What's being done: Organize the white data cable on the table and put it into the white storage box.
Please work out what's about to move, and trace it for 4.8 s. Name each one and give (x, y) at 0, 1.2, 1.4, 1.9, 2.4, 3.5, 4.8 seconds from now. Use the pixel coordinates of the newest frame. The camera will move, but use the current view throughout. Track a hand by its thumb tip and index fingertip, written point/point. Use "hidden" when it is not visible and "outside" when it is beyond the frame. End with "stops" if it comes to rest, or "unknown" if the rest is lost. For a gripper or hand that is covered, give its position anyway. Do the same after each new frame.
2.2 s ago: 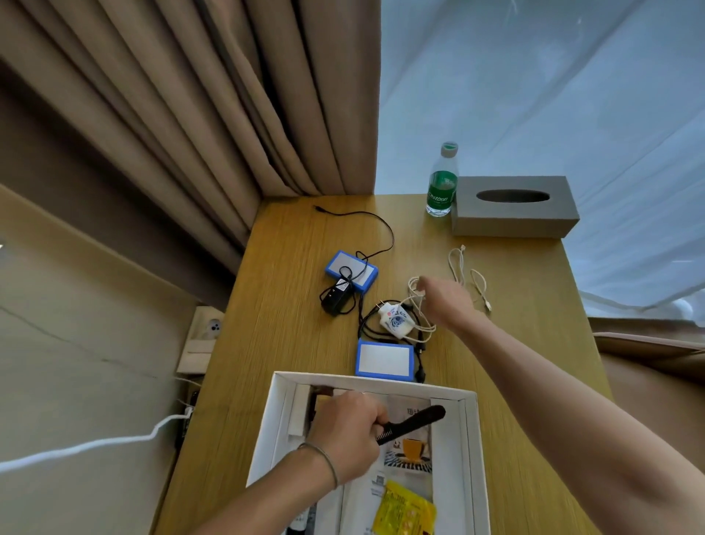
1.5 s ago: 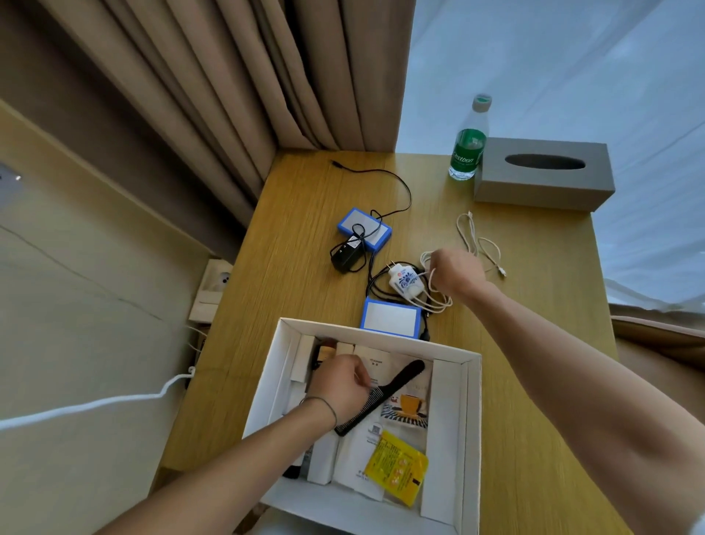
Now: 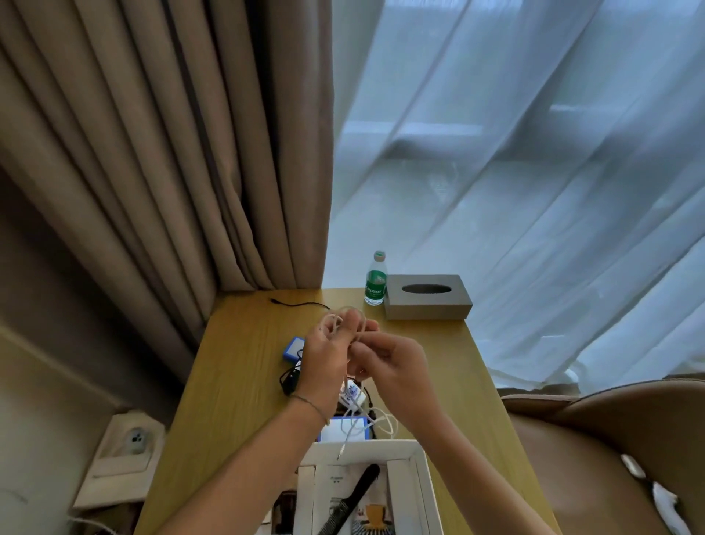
white data cable: (348, 342) (315, 342) (285, 361) (308, 387) (288, 359) (280, 394) (303, 411)
left hand: (356, 309)/(363, 324) (305, 335)/(330, 345) (266, 320)/(305, 329) (317, 370)/(311, 397) (287, 344)/(313, 362) (276, 344)/(300, 375) (321, 406)/(316, 430)
right hand: (355, 348)/(342, 349) (328, 332)/(332, 364) (306, 367)/(306, 397) (313, 404)/(319, 434) (327, 377)/(323, 405) (295, 433)/(293, 474) (336, 407)/(335, 438)

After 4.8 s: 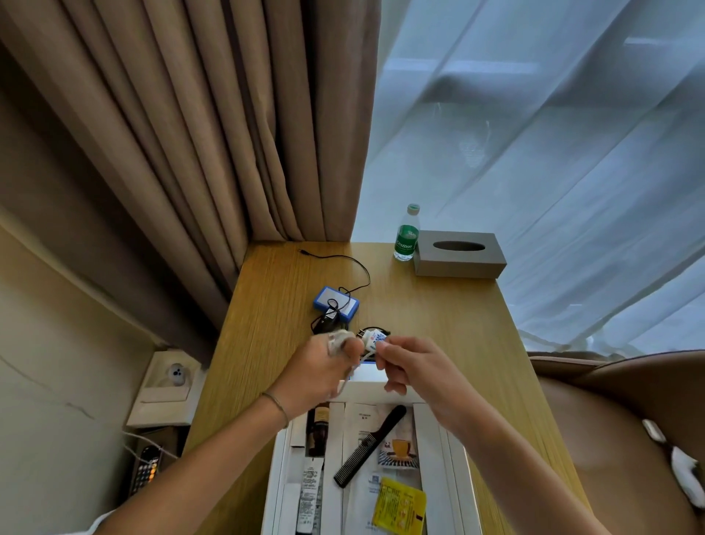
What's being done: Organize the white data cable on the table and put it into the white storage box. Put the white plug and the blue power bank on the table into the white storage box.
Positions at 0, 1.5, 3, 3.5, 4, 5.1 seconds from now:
white data cable: (343, 346) (389, 504) (367, 508) stops
white plug with blue print: (373, 341) (373, 341) (384, 343) (370, 313) (318, 332) (403, 505)
blue power bank: (374, 370) (374, 370) (374, 370) (374, 370) (368, 374) (395, 351)
left hand: (364, 339)/(357, 363) (404, 522)/(382, 516) (372, 346)/(382, 330) (381, 324)/(364, 309) (337, 332)/(324, 325) (413, 485)/(396, 486)
right hand: (376, 343)/(375, 370) (403, 436)/(404, 451) (406, 345)/(402, 351) (385, 364)/(377, 351) (374, 388)/(354, 356) (397, 383)/(387, 324)

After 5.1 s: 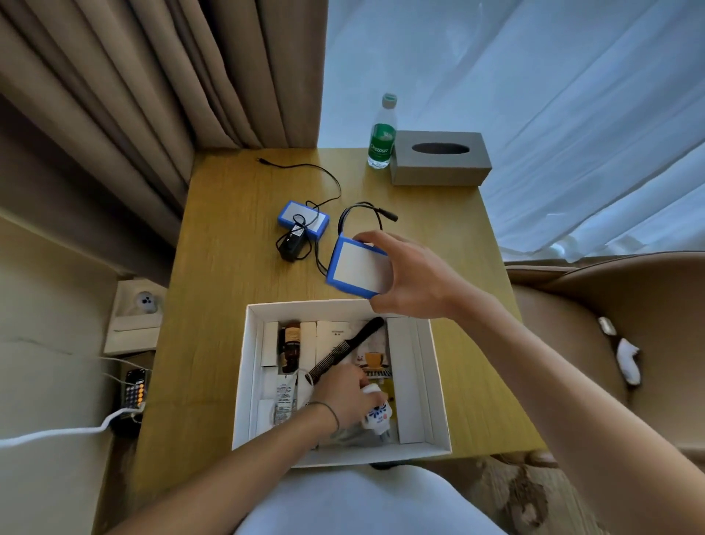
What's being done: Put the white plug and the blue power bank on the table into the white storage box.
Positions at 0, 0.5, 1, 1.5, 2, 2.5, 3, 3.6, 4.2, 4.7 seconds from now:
blue power bank: (361, 268) (355, 277) (325, 318) (320, 342) (304, 325) (344, 342) (361, 335) stops
left hand: (385, 393)/(369, 395) (345, 315)/(352, 291) (306, 304)/(315, 281) (304, 337)/(318, 314) (295, 328)/(320, 344) (332, 349)/(338, 349) (348, 340)/(346, 339) (346, 343)/(331, 328) (337, 340)/(331, 327) (303, 291)/(314, 286)
right hand: (367, 302)/(355, 238) (350, 315)/(349, 243) (355, 239)/(347, 216) (334, 290)/(334, 313) (326, 352)/(329, 371) (338, 404)/(350, 414) (382, 383)/(384, 388) (395, 369)/(393, 373) (396, 365)/(386, 359) (373, 288)/(357, 289)

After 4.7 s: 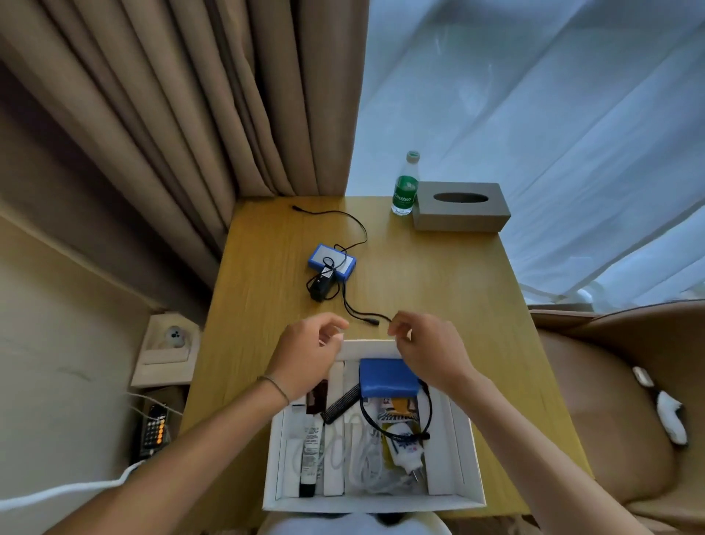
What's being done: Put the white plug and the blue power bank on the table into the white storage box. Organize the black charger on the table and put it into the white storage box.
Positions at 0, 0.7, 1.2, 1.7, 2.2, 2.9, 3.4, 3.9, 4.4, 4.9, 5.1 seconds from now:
black charger with cord: (322, 285) (321, 281) (327, 287) (320, 310) (274, 283) (279, 305) (307, 337) (293, 324) (302, 295) (311, 276) (315, 312)
left hand: (339, 332)/(349, 327) (332, 289)/(312, 285) (322, 287)/(320, 289) (311, 301)/(325, 303) (260, 267)/(279, 274) (281, 293)/(278, 297) (299, 314)/(310, 325) (294, 311)/(286, 317) (293, 270)/(313, 284) (305, 254)/(307, 269) (310, 273)/(317, 299)
right hand: (404, 331)/(388, 331) (372, 304)/(359, 300) (375, 303)/(362, 300) (348, 266)/(322, 263) (284, 320)/(253, 351) (307, 285)/(311, 313) (328, 351)/(342, 364) (345, 296)/(333, 295) (325, 335)/(340, 357) (318, 328)/(324, 360) (333, 346)/(346, 369)

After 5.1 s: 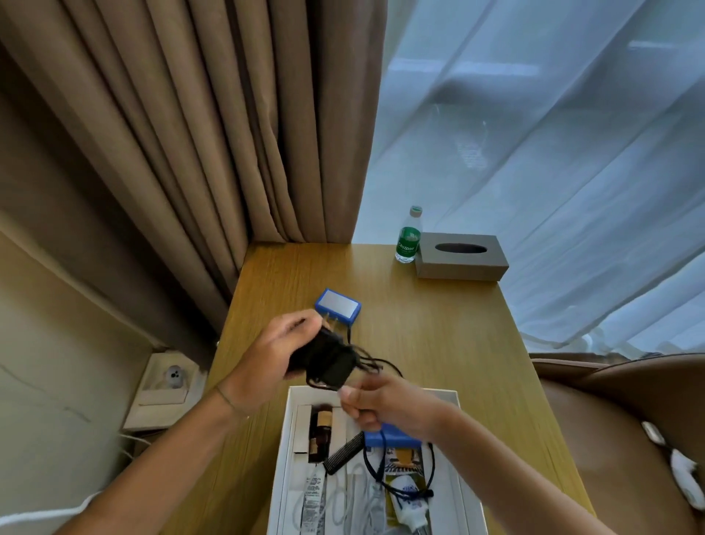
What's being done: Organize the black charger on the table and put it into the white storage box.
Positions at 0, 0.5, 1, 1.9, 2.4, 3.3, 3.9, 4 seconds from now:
black charger with cord: (324, 356) (327, 339) (336, 406) (327, 414) (313, 391) (300, 364) (330, 399) (335, 400)
left hand: (322, 320)/(327, 344) (324, 314)/(324, 330) (345, 369)/(336, 396) (331, 389)/(340, 393) (315, 369)/(312, 366) (293, 343)/(297, 353) (323, 378)/(322, 386) (324, 382)/(329, 394)
right hand: (340, 391)/(352, 414) (344, 366)/(340, 391) (365, 404)/(362, 403) (382, 441)/(348, 432) (348, 425)/(320, 450) (323, 457)/(318, 488) (347, 435)/(346, 459) (346, 441)/(346, 463)

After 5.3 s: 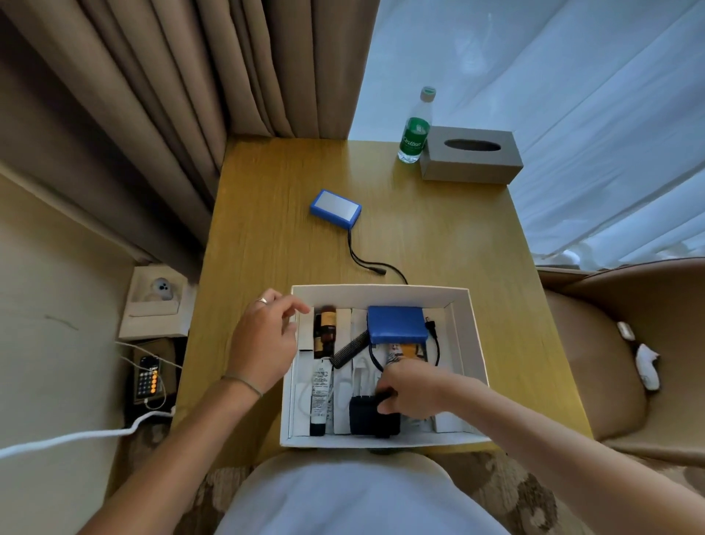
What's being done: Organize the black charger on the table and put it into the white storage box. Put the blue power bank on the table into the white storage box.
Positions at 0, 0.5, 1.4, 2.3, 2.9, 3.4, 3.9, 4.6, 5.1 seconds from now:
blue power bank: (335, 208) (335, 208) (335, 208) (339, 208) (325, 217) (364, 297) (352, 337) (353, 339) (351, 346)
left hand: (293, 322)/(309, 310) (304, 311)/(316, 305) (323, 223)/(337, 208) (336, 223)/(338, 196) (343, 224)/(333, 211) (352, 265)/(388, 280) (358, 323)/(361, 322) (356, 323)/(347, 303) (364, 340)/(358, 330)
right hand: (377, 405)/(383, 402) (369, 378)/(364, 379) (390, 226)/(377, 225) (390, 235)/(378, 232) (386, 187)/(378, 210) (372, 271)/(396, 300) (363, 347)/(389, 356) (411, 349)/(397, 335) (409, 346)/(394, 342)

